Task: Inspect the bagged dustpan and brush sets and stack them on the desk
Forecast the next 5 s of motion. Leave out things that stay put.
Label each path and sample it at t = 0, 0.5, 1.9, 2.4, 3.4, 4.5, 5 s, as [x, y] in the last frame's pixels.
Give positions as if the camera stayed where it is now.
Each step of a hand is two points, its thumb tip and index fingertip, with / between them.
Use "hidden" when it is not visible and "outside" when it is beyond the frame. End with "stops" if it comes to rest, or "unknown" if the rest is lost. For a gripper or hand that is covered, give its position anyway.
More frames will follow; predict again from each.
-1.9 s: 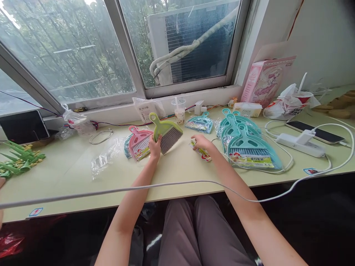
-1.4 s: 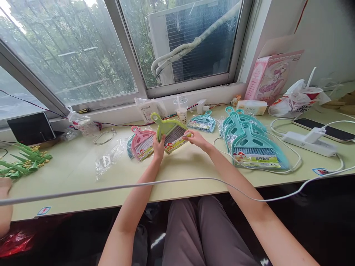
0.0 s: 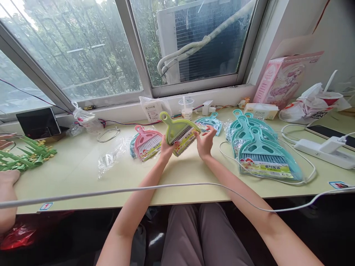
green dustpan and brush set: [180, 133] [183, 132] [187, 132] [188, 134] [182, 135] [187, 128] [186, 129]
printed label card: [186, 140] [188, 138] [192, 137] [194, 137] [187, 138] [190, 136] [190, 135]
clear plastic bag: [112, 157] [112, 157] [145, 123] [151, 138] [172, 130] [186, 126] [186, 127]
left hand: [180, 142]/[172, 134] [160, 133]/[156, 127] [144, 136]/[150, 135] [159, 141]/[158, 133] [173, 140]/[177, 132] [185, 145]/[183, 138] [185, 143]/[183, 137]
right hand: [195, 131]/[204, 126] [188, 136]/[193, 135] [193, 136]/[197, 135] [195, 136]/[197, 133] [187, 137]/[190, 133] [192, 135]/[195, 134] [192, 135]/[195, 133]

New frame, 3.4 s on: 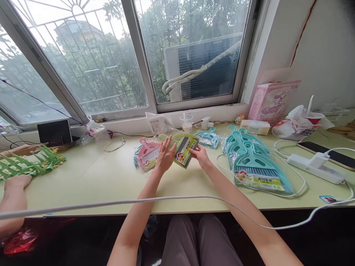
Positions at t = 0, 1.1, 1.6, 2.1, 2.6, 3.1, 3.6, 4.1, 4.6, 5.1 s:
green dustpan and brush set: [182, 147] [187, 141] [186, 142] [176, 145] [181, 146] [184, 148] [188, 144] [185, 142] [180, 159] [178, 158]
printed label card: [187, 150] [190, 148] [189, 148] [179, 149] [184, 150] [186, 155] [189, 150] [186, 150] [183, 165] [181, 164]
clear plastic bag: [173, 142] [186, 139] [185, 140] [176, 144] [181, 145] [184, 148] [189, 144] [184, 142] [179, 159] [178, 158]
left hand: [174, 151]/[178, 144] [184, 156]/[183, 150] [185, 154]/[183, 149] unknown
right hand: [186, 149]/[190, 146] [191, 147]/[194, 146] [191, 147]/[194, 146] [196, 145]/[194, 140] [193, 144]/[194, 145] [193, 149]/[194, 139] [196, 147]/[196, 143] [193, 148]/[193, 143] [189, 162]/[187, 157] [187, 162]/[185, 156]

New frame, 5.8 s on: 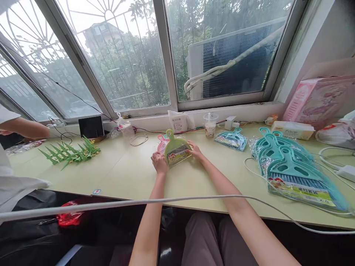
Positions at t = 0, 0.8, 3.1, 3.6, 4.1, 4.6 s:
printed label card: [179, 155] [176, 148] [179, 157] stops
bagged pink dustpan set: [163, 144] [175, 139] stops
small teal dustpan: [231, 140] [231, 140] [231, 140] [231, 138] [216, 141] [205, 141]
small teal brush: [231, 141] [231, 141] [231, 141] [231, 139] [215, 142] [204, 142]
clear plastic bag: [231, 140] [231, 140] [231, 140] [231, 138] [216, 141] [206, 141]
left hand: [163, 158]/[166, 157] [163, 143]/[157, 141] [198, 151]/[201, 153] [194, 148]/[197, 150] [193, 143]/[195, 144] [196, 147]/[195, 145]

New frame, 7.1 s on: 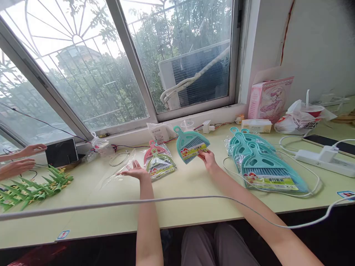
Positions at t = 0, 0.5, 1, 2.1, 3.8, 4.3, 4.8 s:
small teal dustpan: [191, 144] [190, 147] [180, 157] [191, 167] [185, 169] [192, 171] [174, 156]
small teal brush: [192, 146] [191, 147] [182, 159] [191, 168] [210, 155] [212, 163] [207, 161]
printed label card: [194, 151] [193, 152] [200, 161] [211, 158] hidden hidden hidden
clear plastic bag: [121, 174] [124, 182] stops
left hand: [125, 166]/[125, 164] [134, 158]/[140, 152] [172, 155]/[170, 152] [182, 158]/[183, 154] [174, 155]/[175, 155] [177, 157]/[176, 156] [159, 154]/[161, 151]
right hand: [198, 150]/[201, 149] [196, 152]/[200, 151] [202, 158]/[200, 151] [186, 157]/[187, 157] [209, 145]/[212, 147] [215, 152]/[213, 152] [207, 148]/[205, 147]

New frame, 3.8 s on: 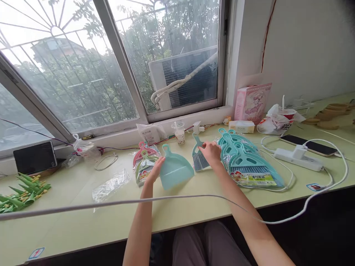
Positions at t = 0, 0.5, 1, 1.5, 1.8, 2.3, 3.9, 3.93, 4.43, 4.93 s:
small teal dustpan: [175, 170] [182, 172] [164, 157] [181, 164] [183, 164] [185, 167] [185, 164] [184, 163] [164, 152] [170, 154]
small teal brush: [200, 156] [202, 163] [196, 161] [181, 163] [182, 164] [184, 167] [186, 165] [184, 164] [166, 153] [172, 156]
left hand: [164, 157]/[165, 156] [167, 158]/[167, 157] [149, 156]/[151, 153] [174, 157]/[175, 154] [178, 159]/[177, 155] [177, 158]/[178, 156] [179, 161]/[177, 163] [177, 160]/[176, 162] [162, 154]/[158, 151] [169, 156]/[165, 154]
right hand: [198, 146]/[201, 148] [204, 152]/[202, 152] [196, 148]/[195, 148] [187, 150]/[185, 151] [185, 151]/[187, 146] [182, 154]/[183, 152] [192, 144]/[188, 143] [194, 143]/[190, 142] [190, 151]/[189, 150] [181, 154]/[182, 148]

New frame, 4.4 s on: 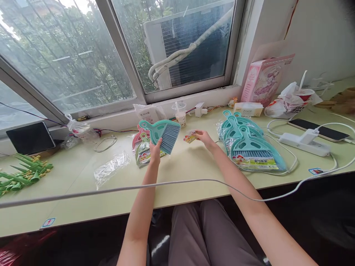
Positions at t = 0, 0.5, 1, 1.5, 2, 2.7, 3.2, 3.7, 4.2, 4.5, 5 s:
small teal dustpan: [164, 134] [169, 137] [176, 136] [176, 136] [175, 136] [174, 136] [179, 133] [182, 135] [184, 135] [188, 134] [177, 145]
small teal brush: [166, 136] [171, 138] [176, 136] [176, 136] [176, 136] [174, 136] [180, 134] [183, 136] [185, 136] [188, 134] [178, 144]
printed label card: [190, 137] [187, 137] [183, 138] [183, 142] [184, 141] [182, 140] [186, 138] [189, 138] [191, 138] [194, 136] [185, 145]
clear plastic bag: [111, 168] [111, 168] [111, 168] [111, 168] [111, 168] [111, 168] [111, 168] [99, 180] [94, 150] [134, 145] [137, 157]
left hand: [161, 137]/[157, 134] [168, 139]/[164, 136] [174, 139]/[172, 135] [178, 142]/[171, 135] [179, 142]/[171, 136] [176, 141]/[171, 135] [179, 142]/[173, 136] [115, 174]/[108, 176] [101, 169]/[100, 161] [125, 158]/[133, 154] [140, 159]/[139, 152]
right hand: [191, 134]/[190, 133] [181, 137]/[182, 130] [184, 136]/[183, 135] [184, 141]/[187, 133] [187, 140]/[191, 133] [181, 138]/[181, 138] [185, 135]/[183, 135] [188, 139]/[188, 137] [190, 139]/[191, 137] [192, 137]/[193, 136] [183, 143]/[184, 143]

